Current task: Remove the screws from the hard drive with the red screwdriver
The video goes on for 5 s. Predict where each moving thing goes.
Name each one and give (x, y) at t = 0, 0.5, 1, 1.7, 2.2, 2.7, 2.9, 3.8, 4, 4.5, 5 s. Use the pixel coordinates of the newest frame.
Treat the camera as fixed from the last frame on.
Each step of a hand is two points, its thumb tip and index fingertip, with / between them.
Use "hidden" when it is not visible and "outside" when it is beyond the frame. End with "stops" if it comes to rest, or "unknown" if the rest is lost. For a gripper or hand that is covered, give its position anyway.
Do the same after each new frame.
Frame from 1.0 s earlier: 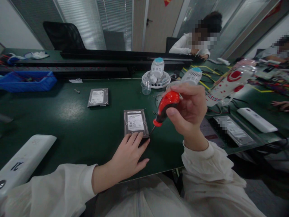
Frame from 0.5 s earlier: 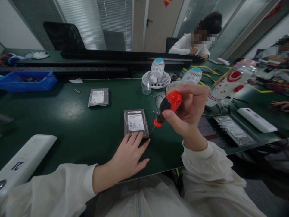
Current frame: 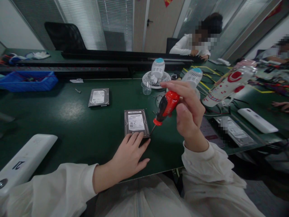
right hand: (178, 111)/(167, 88) (172, 110)/(170, 84) (162, 115)/(169, 86) (167, 117)/(169, 92) (171, 111)/(171, 89) (169, 112)/(170, 89) (159, 114)/(179, 88) (171, 112)/(169, 88) (161, 114)/(172, 91) (166, 116)/(173, 91) (174, 111)/(167, 89)

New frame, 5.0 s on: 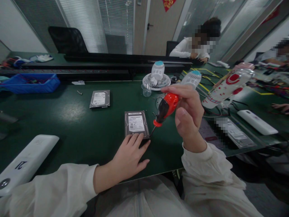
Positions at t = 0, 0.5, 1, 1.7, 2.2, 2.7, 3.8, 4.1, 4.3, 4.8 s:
right hand: (173, 113)/(166, 92) (161, 112)/(177, 90) (163, 115)/(172, 86) (170, 110)/(165, 89) (168, 111)/(171, 90) (172, 110)/(170, 87) (158, 116)/(176, 92) (166, 114)/(170, 94) (160, 119)/(173, 95) (166, 116)/(174, 93)

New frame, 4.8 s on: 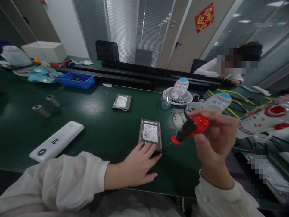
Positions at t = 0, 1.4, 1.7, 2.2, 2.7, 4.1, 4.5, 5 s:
red and black screwdriver: (186, 130) (185, 129) (187, 131) (188, 129) (221, 128) (178, 134) stops
right hand: (189, 134)/(204, 115) (191, 129)/(197, 103) (182, 134)/(195, 112) (185, 129)/(199, 105) (206, 127)/(242, 114) (171, 126)/(170, 126) (165, 130)/(166, 123) (165, 130)/(166, 123)

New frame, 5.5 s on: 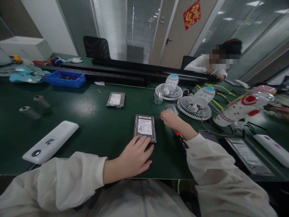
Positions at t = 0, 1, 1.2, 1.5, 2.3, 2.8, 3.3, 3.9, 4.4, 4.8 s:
left hand: (152, 160)/(154, 146) (133, 141)/(132, 144) (133, 140)/(131, 144) (133, 140)/(131, 143) (133, 140)/(132, 143) (134, 140)/(132, 143) (134, 140)/(132, 143) (134, 141)/(132, 143) (134, 141)/(132, 138) (134, 141)/(133, 139)
right hand: (158, 122)/(158, 116) (133, 139)/(134, 141) (133, 139)/(133, 141) (132, 139)/(133, 141) (132, 139)/(133, 142) (132, 140)/(133, 141) (133, 139)/(133, 141) (134, 136)/(134, 140) (175, 138)/(183, 133) (181, 147)/(187, 144)

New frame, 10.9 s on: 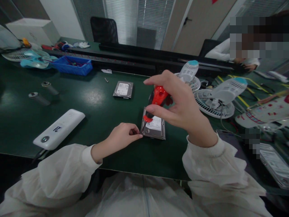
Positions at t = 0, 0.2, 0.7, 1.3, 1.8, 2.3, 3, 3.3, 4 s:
right hand: (147, 106)/(143, 86) (156, 97)/(143, 80) (150, 101)/(145, 83) (154, 102)/(144, 82) (155, 100)/(142, 84) (158, 97)/(145, 82) (151, 104)/(147, 89) (154, 103)/(147, 85) (150, 108)/(143, 88)

